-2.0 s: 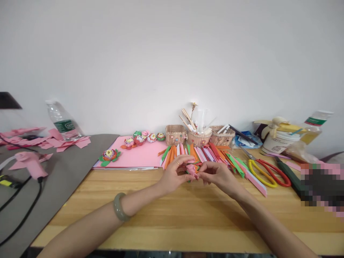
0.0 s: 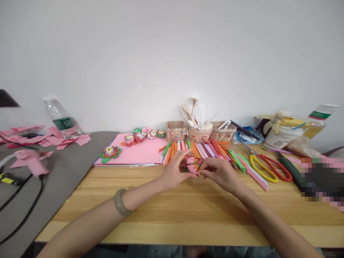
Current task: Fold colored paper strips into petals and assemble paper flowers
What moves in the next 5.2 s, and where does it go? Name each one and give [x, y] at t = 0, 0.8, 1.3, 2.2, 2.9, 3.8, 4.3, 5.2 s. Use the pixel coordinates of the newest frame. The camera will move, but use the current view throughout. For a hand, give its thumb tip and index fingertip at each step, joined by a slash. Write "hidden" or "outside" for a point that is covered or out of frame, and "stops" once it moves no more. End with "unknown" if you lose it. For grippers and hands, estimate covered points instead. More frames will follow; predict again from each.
left hand: [198, 178]/[193, 149] [197, 172]/[191, 151] [197, 169]/[191, 152] [197, 168]/[188, 150] [197, 170]/[190, 151] [194, 169]/[193, 151] [196, 166]/[194, 151] [196, 167]/[192, 150]
right hand: [198, 170]/[201, 175] [199, 165]/[197, 166] [200, 167]/[197, 167] [204, 168]/[196, 164] [204, 167]/[196, 164] [197, 166]/[195, 169] [199, 164]/[201, 170] [199, 165]/[199, 171]

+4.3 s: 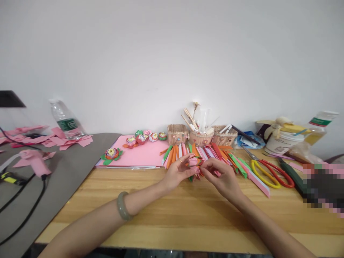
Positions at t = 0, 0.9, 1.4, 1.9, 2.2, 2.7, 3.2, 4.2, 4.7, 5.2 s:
right hand: [201, 167]/[202, 174] [200, 168]/[201, 175] [200, 165]/[199, 173] [200, 166]/[201, 173] [198, 168]/[197, 171] [200, 165]/[201, 174] [198, 169]/[199, 174] [200, 167]/[200, 175] [201, 168]/[196, 167] [199, 166]/[196, 169]

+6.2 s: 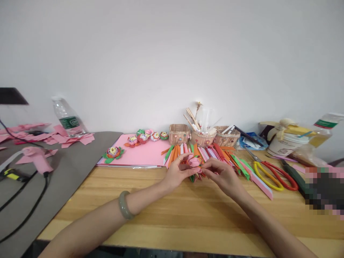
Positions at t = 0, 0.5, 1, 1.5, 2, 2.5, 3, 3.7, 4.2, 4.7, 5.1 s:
right hand: [200, 169]/[200, 175] [201, 168]/[200, 174] [207, 168]/[200, 164] [208, 170]/[200, 165] [204, 167]/[203, 167] [204, 165]/[204, 166] [204, 166]/[203, 168] [203, 167]/[203, 174] [205, 169]/[204, 173] [203, 167]/[201, 173] [202, 167]/[199, 172]

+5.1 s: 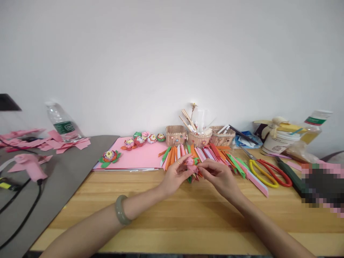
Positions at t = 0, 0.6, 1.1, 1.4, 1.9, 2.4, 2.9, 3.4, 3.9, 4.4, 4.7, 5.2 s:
right hand: [198, 168]/[195, 172] [198, 169]/[194, 171] [198, 169]/[196, 174] [197, 171]/[197, 176] [198, 170]/[196, 175] [198, 169]/[196, 175] [198, 171]/[198, 178] [196, 174]/[199, 179] [197, 170]/[195, 176] [196, 173]/[200, 179] stops

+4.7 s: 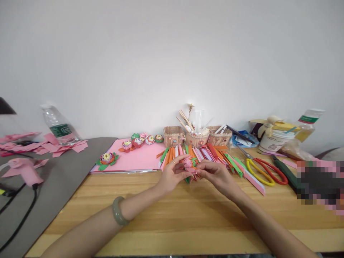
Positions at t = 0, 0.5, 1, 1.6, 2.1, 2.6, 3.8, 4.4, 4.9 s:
left hand: [192, 174]/[189, 157] [192, 172]/[188, 156] [193, 174]/[190, 157] [195, 177]/[193, 160] [194, 173]/[191, 158] [195, 175]/[190, 155] [190, 166]/[187, 154] [193, 173]/[189, 156] [192, 170]/[189, 156]
right hand: [195, 171]/[195, 177] [196, 167]/[196, 179] [194, 171]/[197, 178] [193, 174]/[198, 178] [194, 172]/[197, 177] [193, 173]/[197, 178] [198, 172]/[190, 168] [199, 166]/[195, 169] [198, 167]/[198, 171]

